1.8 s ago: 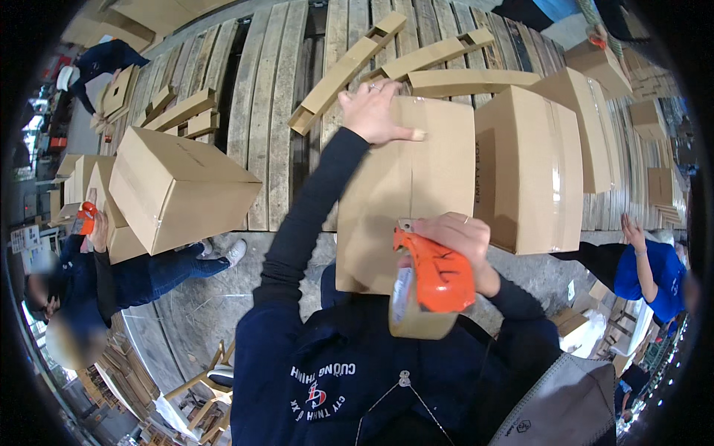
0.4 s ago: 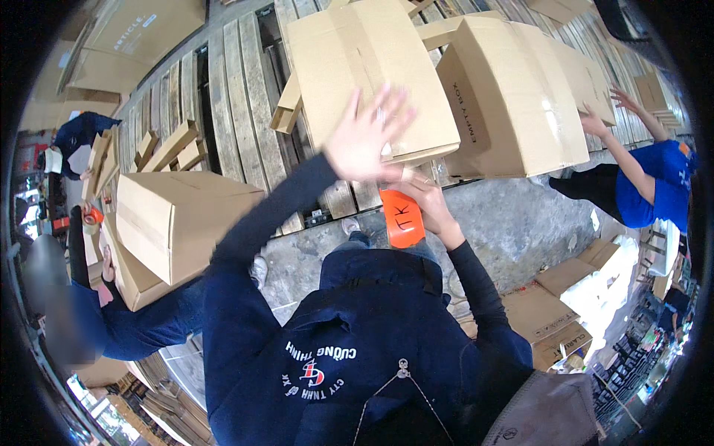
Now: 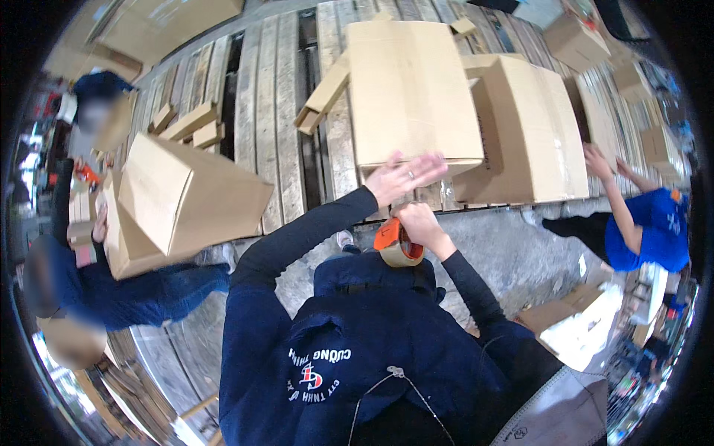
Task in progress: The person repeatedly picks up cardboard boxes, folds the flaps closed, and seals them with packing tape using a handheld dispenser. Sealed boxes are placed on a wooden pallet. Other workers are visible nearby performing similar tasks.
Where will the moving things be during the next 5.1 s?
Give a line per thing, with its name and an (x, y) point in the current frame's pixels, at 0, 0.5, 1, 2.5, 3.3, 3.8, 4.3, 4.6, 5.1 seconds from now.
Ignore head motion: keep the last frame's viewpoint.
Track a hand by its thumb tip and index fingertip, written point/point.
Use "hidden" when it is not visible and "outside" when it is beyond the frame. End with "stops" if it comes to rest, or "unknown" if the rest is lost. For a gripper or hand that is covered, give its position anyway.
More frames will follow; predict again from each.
orange tape dispenser: (397, 242) (401, 228) (323, 135) (326, 189) (343, 177) (320, 161) (278, 210) (312, 182) (310, 194)
brown cardboard box: (192, 195) (179, 191) (245, 219) (217, 196) (232, 214) (208, 207) (233, 201) (235, 190) (240, 182)
left hand: (405, 180)/(435, 166) (161, 209)/(142, 210) (233, 300)/(234, 273) (270, 244)/(251, 242) (224, 166)/(211, 162) (167, 245)/(162, 231) (205, 219)/(202, 205) (216, 203)/(212, 182) (224, 210)/(207, 189)
right hand: (404, 220)/(400, 216) (382, 217)/(383, 216) (307, 130)/(293, 152) (302, 186)/(300, 209) (328, 168)/(327, 180) (307, 156)/(304, 165) (257, 215)/(262, 217) (303, 179)/(295, 197) (298, 182)/(289, 200)

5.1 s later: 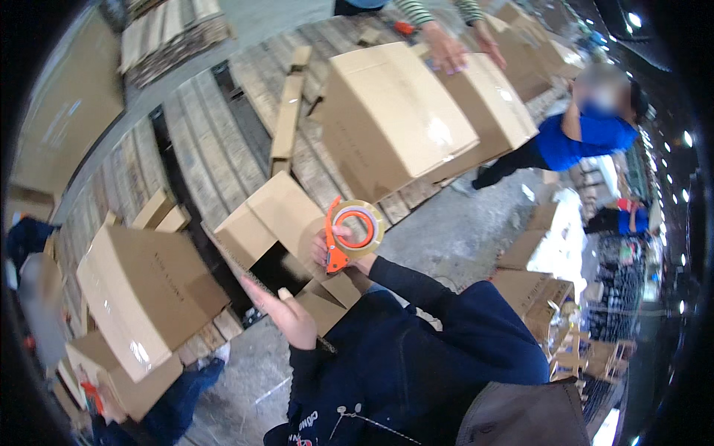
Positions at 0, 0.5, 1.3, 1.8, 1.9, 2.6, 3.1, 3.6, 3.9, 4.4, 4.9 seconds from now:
orange tape dispenser: (353, 232) (334, 234) (215, 165) (290, 247) (327, 301) (293, 281) (305, 290) (324, 276) (329, 278) (297, 309) (230, 380)
brown cardboard box: (284, 251) (278, 267) (281, 264) (283, 262) (282, 259) (264, 229) (248, 201) (239, 208) (252, 195) (253, 209) (253, 209)
left hand: (281, 290)/(245, 278) (251, 230)/(214, 220) (255, 225)/(221, 221) (252, 221)/(218, 215) (254, 224)/(221, 211) (274, 302)/(243, 259) (267, 261)/(226, 222) (296, 198)/(254, 154) (261, 175)/(231, 154) (116, 380)/(103, 388) (160, 403)/(145, 408)
right hand: (336, 227)/(331, 249) (322, 221)/(319, 250) (200, 175)/(204, 172) (255, 236)/(251, 239) (303, 292)/(296, 284) (273, 267)/(270, 258) (296, 278)/(286, 269) (325, 265)/(315, 259) (330, 271)/(318, 267) (283, 304)/(278, 299) (221, 385)/(216, 378)

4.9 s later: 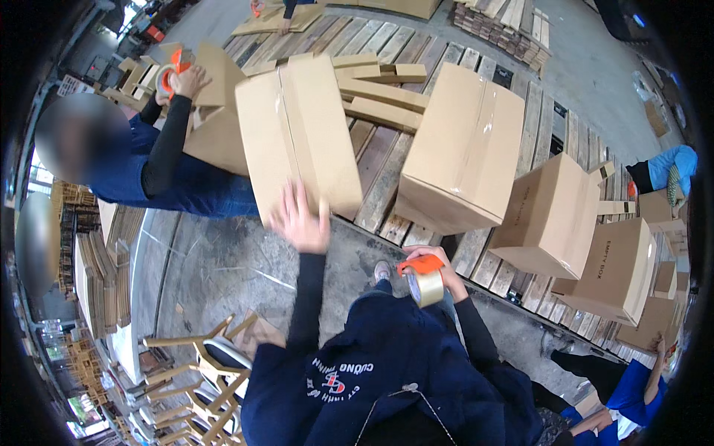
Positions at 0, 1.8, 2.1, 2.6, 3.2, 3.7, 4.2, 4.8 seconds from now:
orange tape dispenser: (423, 279) (417, 298) (421, 271) (410, 292) (415, 266) (379, 275) (398, 243) (355, 243)
brown cardboard box: (299, 139) (339, 202) (339, 192) (336, 205) (328, 173) (320, 180) (315, 173) (341, 172)
left hand: (321, 204)/(298, 185) (339, 301)/(330, 280) (344, 213)/(338, 231) (352, 94)/(341, 78) (320, 197)/(318, 170) (320, 185)/(322, 167) (240, 152)/(248, 154) (366, 130)/(360, 107)
right hand: (408, 271)/(409, 262) (416, 274)/(417, 267) (413, 251)/(407, 247) (406, 272)/(400, 267) (407, 255)/(401, 242) (388, 262)/(383, 250) (384, 235)/(389, 225) (358, 228)/(359, 220)

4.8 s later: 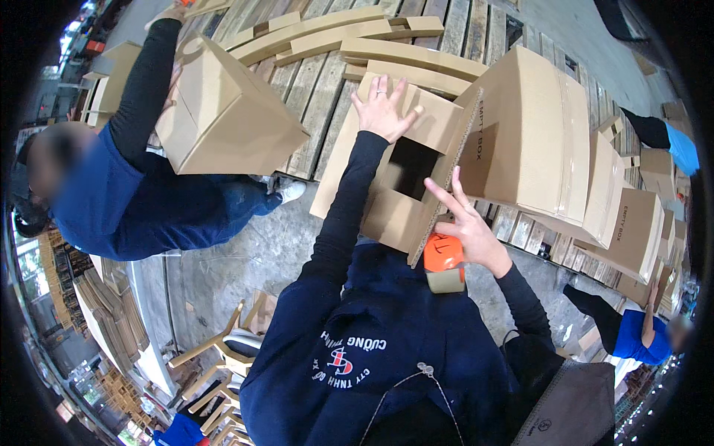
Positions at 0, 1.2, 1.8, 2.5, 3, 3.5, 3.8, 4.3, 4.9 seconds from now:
orange tape dispenser: (444, 262) (428, 141) (416, 57) (411, 194) (382, 230) (409, 167) (391, 245) (379, 235) (416, 251)
brown cardboard box: (396, 167) (390, 180) (394, 179) (391, 179) (395, 160) (412, 111) (414, 116) (416, 115) (411, 118)
left hand: (413, 110)/(401, 81) (397, 124)/(383, 96) (408, 131)/(377, 91) (403, 125)/(382, 95) (362, 185)/(368, 127) (377, 186)/(371, 126) (382, 181)/(373, 119) (393, 188)/(419, 150) (262, 55)/(264, 50)
right hand: (443, 244)/(443, 235) (433, 132)/(420, 105) (404, 50)/(402, 49) (404, 174)/(398, 153) (379, 211)/(379, 197) (402, 156)/(404, 138) (382, 228)/(388, 213) (384, 227)/(383, 215) (422, 239)/(429, 229)

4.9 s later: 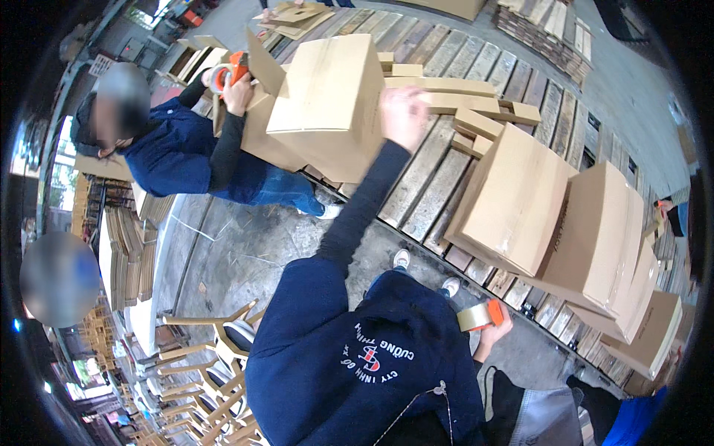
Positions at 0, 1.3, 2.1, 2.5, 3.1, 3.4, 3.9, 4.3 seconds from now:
orange tape dispenser: (481, 317) (484, 317) (390, 174) (425, 259) (522, 284) (500, 244) (427, 220) (368, 237)
brown cardboard box: (329, 106) (329, 106) (372, 100) (408, 119) (463, 130) stops
brown cardboard box: (262, 117) (262, 117) (262, 117) (262, 117) (279, 109) (310, 119) (352, 142) (373, 148)
left hand: (421, 104)/(422, 100) (399, 256)/(391, 258) (314, 92)/(305, 88) (329, 163)/(340, 159) (285, 120)/(254, 112) (365, 161)/(357, 145) (354, 163)/(353, 125) (397, 119)/(384, 78)
right hand: (489, 308)/(497, 300) (484, 308)/(480, 305) (379, 165)/(383, 146) (417, 242)/(415, 231) (544, 270)/(548, 234) (519, 210)/(491, 190) (400, 208)/(396, 186) (372, 224)/(395, 188)

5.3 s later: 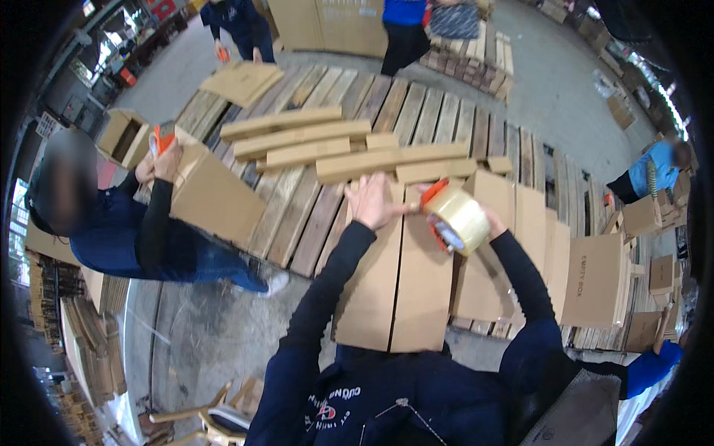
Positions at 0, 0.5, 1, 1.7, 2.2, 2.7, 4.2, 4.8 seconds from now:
orange tape dispenser: (453, 216) (468, 192) (419, 150) (421, 154) (426, 149) (430, 181) (362, 289) (350, 294)
brown cardboard box: (396, 268) (396, 274) (394, 273) (397, 272) (395, 274) (388, 279) (382, 240) (376, 233)
left hand: (410, 210)/(385, 182) (415, 211)/(392, 188) (414, 209)/(393, 186) (416, 206)/(392, 181) (416, 207)/(392, 187) (405, 205)/(392, 184) (419, 171)/(428, 153) (408, 221)/(425, 192)
right hand: (438, 197)/(419, 200) (447, 165)/(437, 168) (425, 145)/(422, 148) (421, 152)/(415, 153) (421, 141)/(416, 140) (419, 172)/(417, 167) (347, 269)/(366, 248) (339, 278)/(353, 263)

